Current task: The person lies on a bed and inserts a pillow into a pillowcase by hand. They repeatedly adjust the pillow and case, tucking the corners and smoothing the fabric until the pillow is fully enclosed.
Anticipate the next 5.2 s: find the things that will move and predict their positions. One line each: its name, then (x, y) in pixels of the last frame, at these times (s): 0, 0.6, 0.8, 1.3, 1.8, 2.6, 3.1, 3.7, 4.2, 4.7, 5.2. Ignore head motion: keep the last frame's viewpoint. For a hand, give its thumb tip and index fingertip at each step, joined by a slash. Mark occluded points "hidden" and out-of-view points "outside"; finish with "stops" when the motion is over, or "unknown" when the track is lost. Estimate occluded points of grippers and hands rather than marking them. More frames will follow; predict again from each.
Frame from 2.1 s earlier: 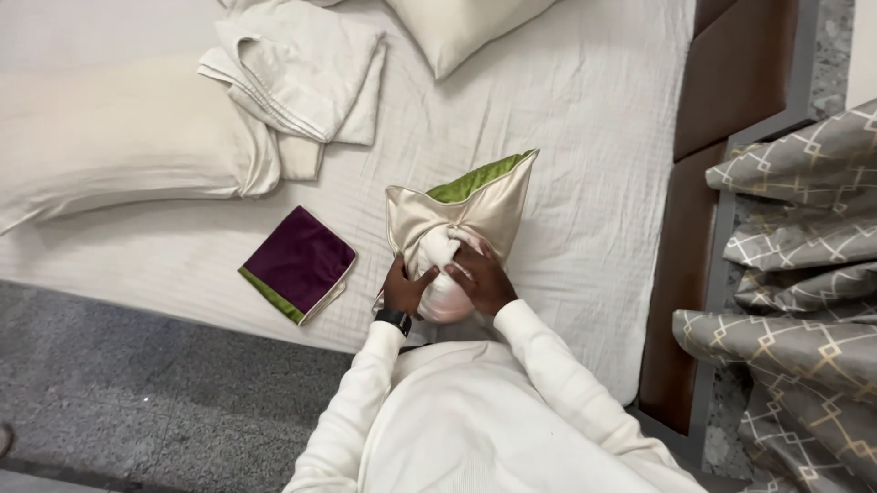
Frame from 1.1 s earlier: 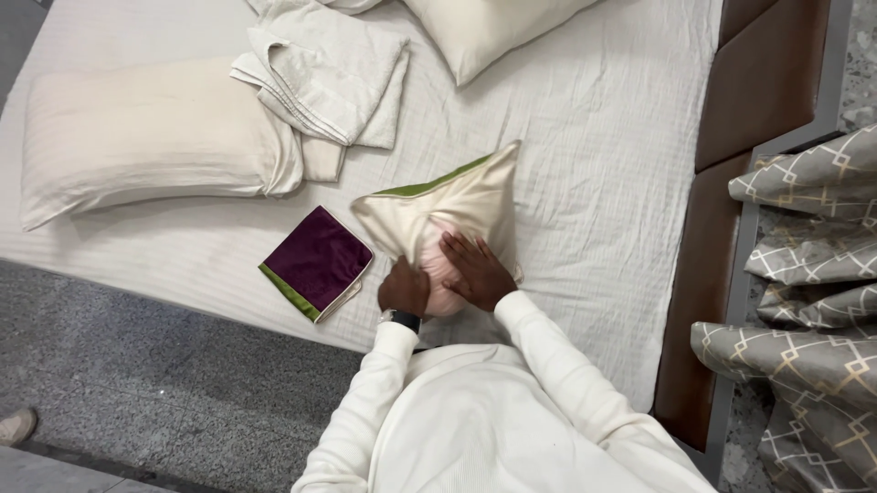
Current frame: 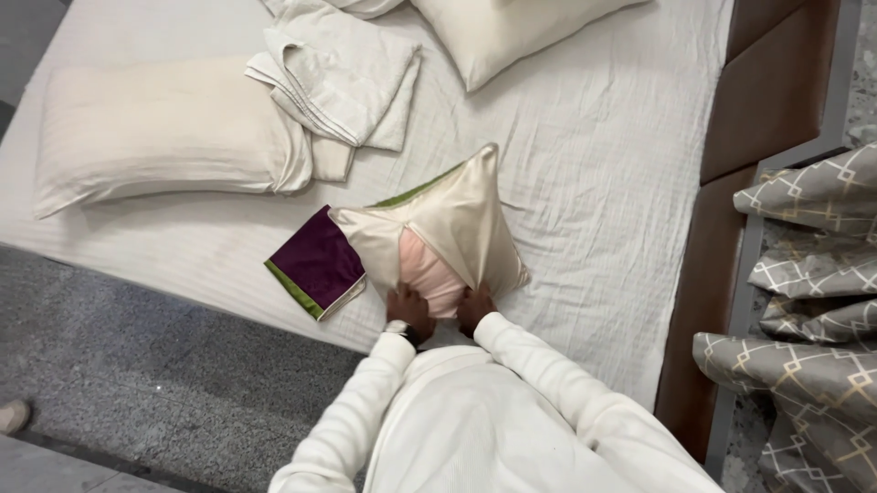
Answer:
red, green and cream satin cushion cover: (433, 240) (439, 239) (444, 237) (452, 240) (452, 253) (461, 254) (465, 253) (464, 246) (458, 257) (450, 246) (446, 238)
pale pink pillow insert: (430, 267) (434, 254) (433, 263) (446, 269) (449, 275) (460, 286) (462, 271) (458, 283) (461, 292) (468, 276) (461, 264)
left hand: (434, 319)/(420, 301) (450, 310)/(451, 295) (475, 313)/(473, 290) (453, 305)/(438, 289) (461, 311)/(453, 293) (403, 264)/(397, 262) (400, 255)/(398, 254) (440, 298)/(429, 287) (447, 300)/(426, 293) (459, 309)/(427, 266) (460, 310)/(449, 263)
right hand: (463, 327)/(467, 318) (471, 272)/(470, 274) (475, 276)/(464, 257) (493, 303)/(500, 268) (495, 282)/(497, 271) (512, 294)/(536, 290) (528, 283)/(527, 283) (476, 297)/(476, 271) (497, 298)/(508, 296) (513, 287)/(506, 256) (464, 287)/(455, 267)

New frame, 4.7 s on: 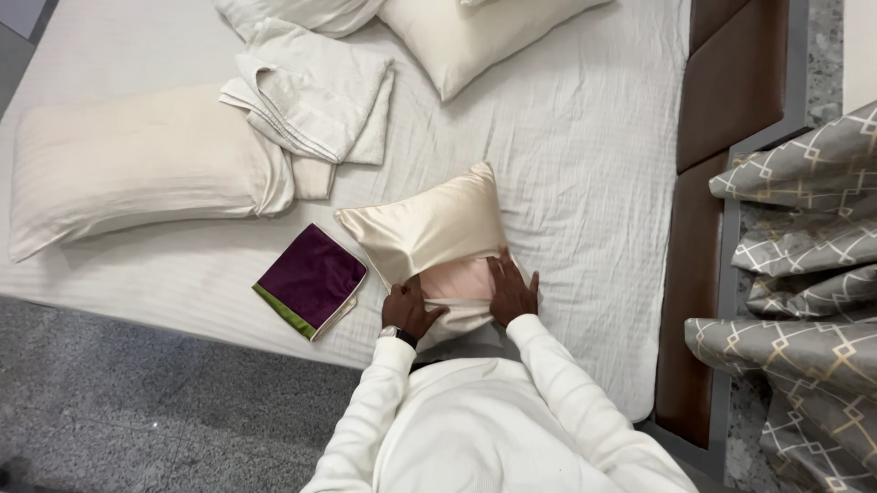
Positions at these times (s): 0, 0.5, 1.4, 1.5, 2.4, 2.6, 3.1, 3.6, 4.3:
red, green and cream satin cushion cover: (436, 251) (432, 243) (431, 250) (433, 246) (460, 244) (461, 243) (463, 245) (464, 257) (475, 265)
pale pink pillow insert: (455, 279) (448, 267) (449, 287) (450, 284) (455, 273) (459, 270) (466, 274) (489, 274) (505, 270)
left hand: (448, 313)/(414, 271) (450, 313)/(436, 267) (450, 325)/(418, 277) (451, 321)/(419, 273) (423, 293)/(413, 281) (417, 278)/(410, 268) (406, 279)/(381, 266) (437, 261)/(440, 269) (455, 315)/(440, 293)
right hand: (500, 288)/(492, 257) (452, 291)/(442, 270) (452, 283)/(487, 265) (455, 285)/(489, 259) (491, 296)/(502, 258) (511, 302)/(509, 260) (459, 319)/(453, 286) (457, 291)/(446, 270) (444, 299)/(449, 292)

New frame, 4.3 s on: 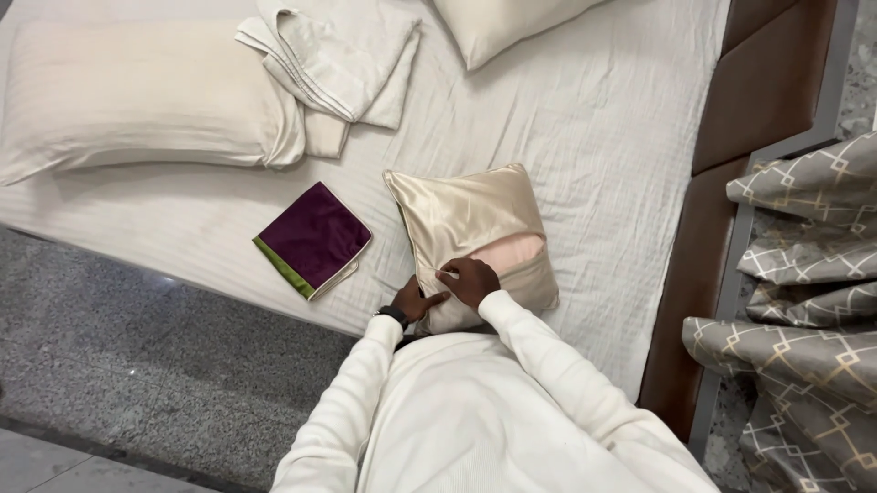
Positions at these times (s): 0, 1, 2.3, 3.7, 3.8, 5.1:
red, green and cream satin cushion cover: (473, 246) (468, 207) (458, 218) (440, 212) (439, 212) (414, 219)
left hand: (448, 295)/(434, 273) (460, 262)/(473, 226) (456, 265)/(461, 252) (424, 260)/(429, 257) (423, 263)/(431, 257) (406, 262)/(402, 239)
right hand: (439, 276)/(444, 271) (477, 253)/(471, 253) (466, 256)/(472, 263) (443, 263)/(453, 263) (443, 261)/(454, 263) (438, 259)/(447, 262)

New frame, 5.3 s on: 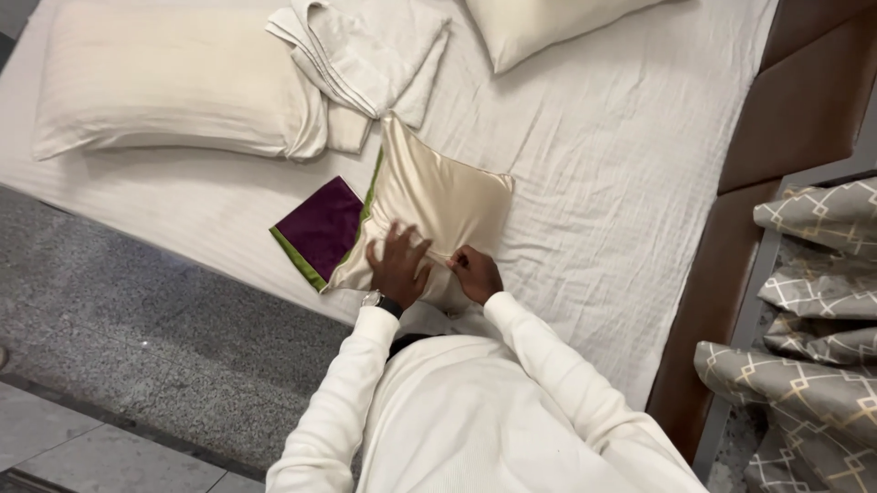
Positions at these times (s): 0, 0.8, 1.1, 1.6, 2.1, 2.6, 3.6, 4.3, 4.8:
red, green and cream satin cushion cover: (430, 216) (422, 234) (405, 236) (419, 234) (412, 244) (407, 249) (417, 254) (409, 252) (408, 254)
left hand: (427, 266)/(429, 241) (421, 271)/(426, 268) (407, 268)/(405, 267) (413, 274)/(416, 266) (417, 280)/(412, 267) (409, 287)/(410, 280) (417, 297)/(418, 273) (410, 281)/(412, 273) (405, 287)/(403, 282)
right hand: (448, 261)/(456, 263) (452, 274)/(459, 276) (457, 280)/(458, 273) (424, 282)/(428, 279) (417, 277)/(435, 279) (425, 285)/(434, 287) (422, 297)/(431, 289) (418, 287)/(425, 282) (417, 290)/(427, 289)

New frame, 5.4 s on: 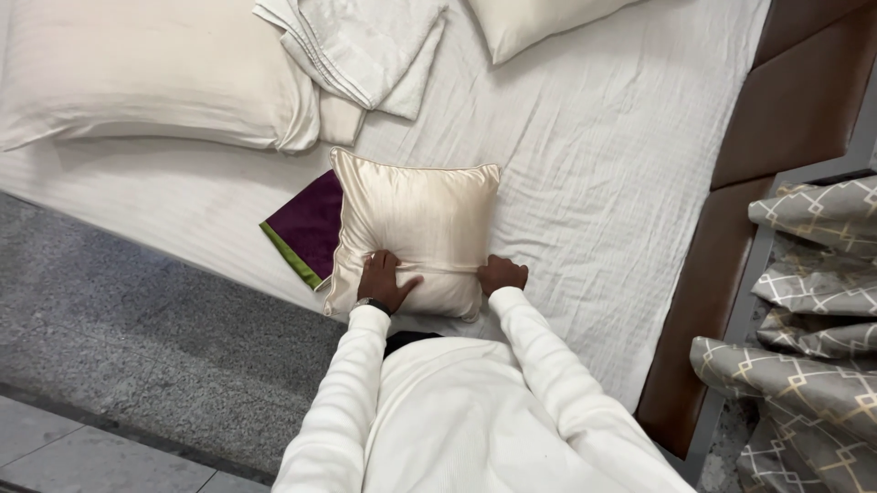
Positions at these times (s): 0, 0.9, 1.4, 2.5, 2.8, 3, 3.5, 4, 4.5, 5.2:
red, green and cream satin cushion cover: (411, 236) (410, 239) (412, 239) (418, 239) (420, 240) (415, 242) (415, 245) (409, 243) (402, 236) (473, 249)
left hand: (421, 280)/(397, 260) (410, 283)/(405, 264) (412, 284)/(406, 267) (414, 280)/(413, 274) (412, 276)/(408, 270) (406, 273)/(403, 269) (388, 285)/(380, 274) (347, 273)/(347, 266) (401, 280)/(390, 256) (425, 226)/(415, 212)
right hand: (483, 270)/(489, 272) (480, 262)/(482, 263) (481, 265)/(482, 264) (486, 263)/(496, 265) (488, 268)/(485, 260) (467, 283)/(466, 266) (463, 277)/(467, 274) (470, 278)/(471, 270) (468, 264)/(467, 257) (462, 225)/(468, 230)

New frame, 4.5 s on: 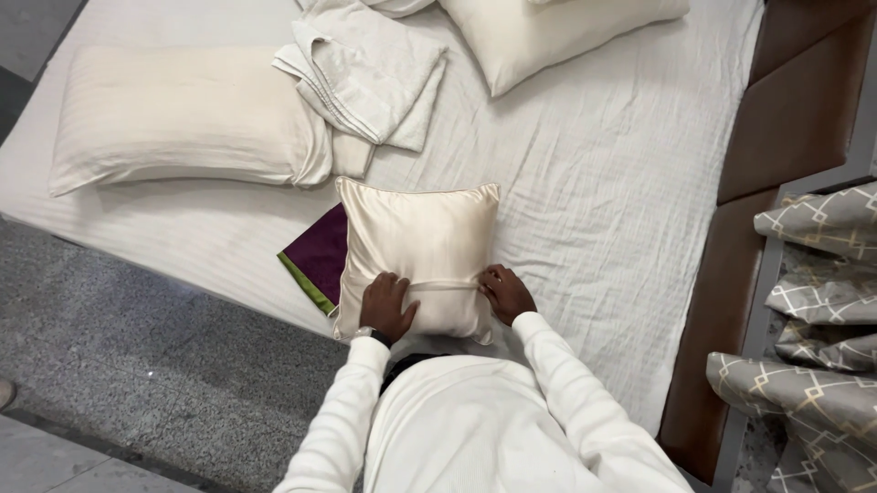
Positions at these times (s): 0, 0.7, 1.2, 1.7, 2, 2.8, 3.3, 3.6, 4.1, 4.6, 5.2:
red, green and cream satin cushion cover: (417, 260) (484, 272) (468, 264) (460, 252) (459, 251) (463, 251) (474, 280) (485, 301) (483, 293) (472, 294) (471, 301)
left hand: (416, 304)/(405, 280) (438, 250)/(428, 237) (426, 303)/(421, 245) (413, 272)/(417, 236) (412, 265)/(419, 234) (420, 265)/(420, 235) (362, 264)/(397, 244) (451, 291)/(421, 250) (466, 339)/(445, 271) (460, 332)/(433, 274) (460, 334)/(429, 283)
right hand: (481, 288)/(480, 281) (473, 249)/(479, 254) (440, 240)/(446, 255) (436, 242)/(433, 235) (435, 243)/(436, 238) (478, 275)/(466, 213) (502, 274)/(503, 266) (504, 262)/(527, 236) (466, 334)/(498, 272) (458, 328)/(493, 271) (457, 324)/(492, 275)

